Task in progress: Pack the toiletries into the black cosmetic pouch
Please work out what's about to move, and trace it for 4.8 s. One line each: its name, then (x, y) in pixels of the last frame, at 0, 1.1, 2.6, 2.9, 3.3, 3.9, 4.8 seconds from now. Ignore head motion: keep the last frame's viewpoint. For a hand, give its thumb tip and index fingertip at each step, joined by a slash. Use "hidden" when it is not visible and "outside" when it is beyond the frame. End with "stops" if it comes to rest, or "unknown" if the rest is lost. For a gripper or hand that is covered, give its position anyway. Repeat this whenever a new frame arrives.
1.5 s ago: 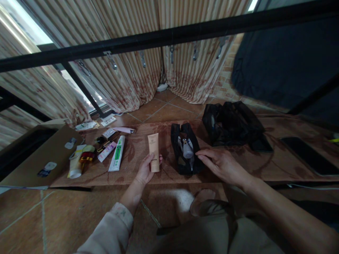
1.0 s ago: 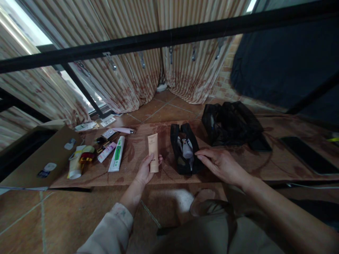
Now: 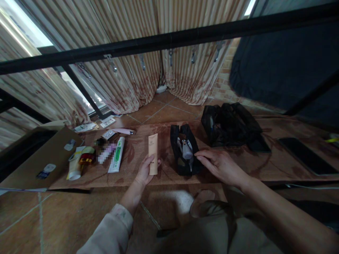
left hand: (154, 156)/(155, 155) (150, 154)/(157, 153) (147, 153)/(158, 156) stops

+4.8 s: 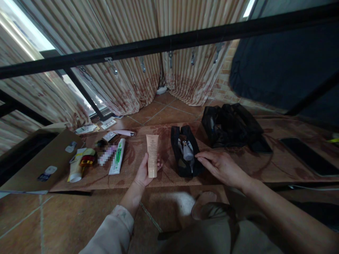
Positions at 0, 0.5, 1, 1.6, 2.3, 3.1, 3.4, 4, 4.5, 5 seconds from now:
right hand: (200, 160)/(194, 160) (201, 159)/(195, 158) (206, 156)/(200, 156) (206, 156)/(200, 158) (204, 157)/(196, 151) (201, 159)/(193, 157) stops

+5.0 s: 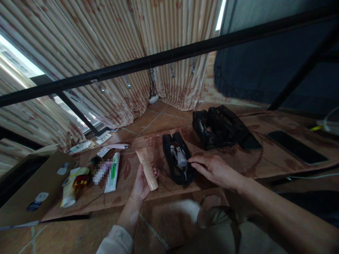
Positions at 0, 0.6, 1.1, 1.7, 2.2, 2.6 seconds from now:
left hand: (143, 164)/(153, 165) (146, 166)/(153, 165) (150, 170)/(152, 166) stops
right hand: (193, 166)/(187, 164) (193, 165)/(187, 164) (193, 166)/(187, 165) (193, 166)/(187, 164) (193, 163)/(186, 161) (197, 158)/(191, 157)

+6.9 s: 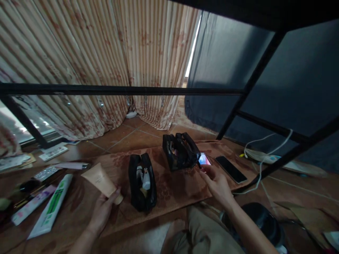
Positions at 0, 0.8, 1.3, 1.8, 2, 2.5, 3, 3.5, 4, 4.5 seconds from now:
beige cosmetic tube: (103, 183) (116, 180) stops
right hand: (201, 173)/(200, 168) (156, 190)/(151, 193) (156, 191)/(152, 194) (150, 212)/(146, 203) (150, 210)/(147, 205) stops

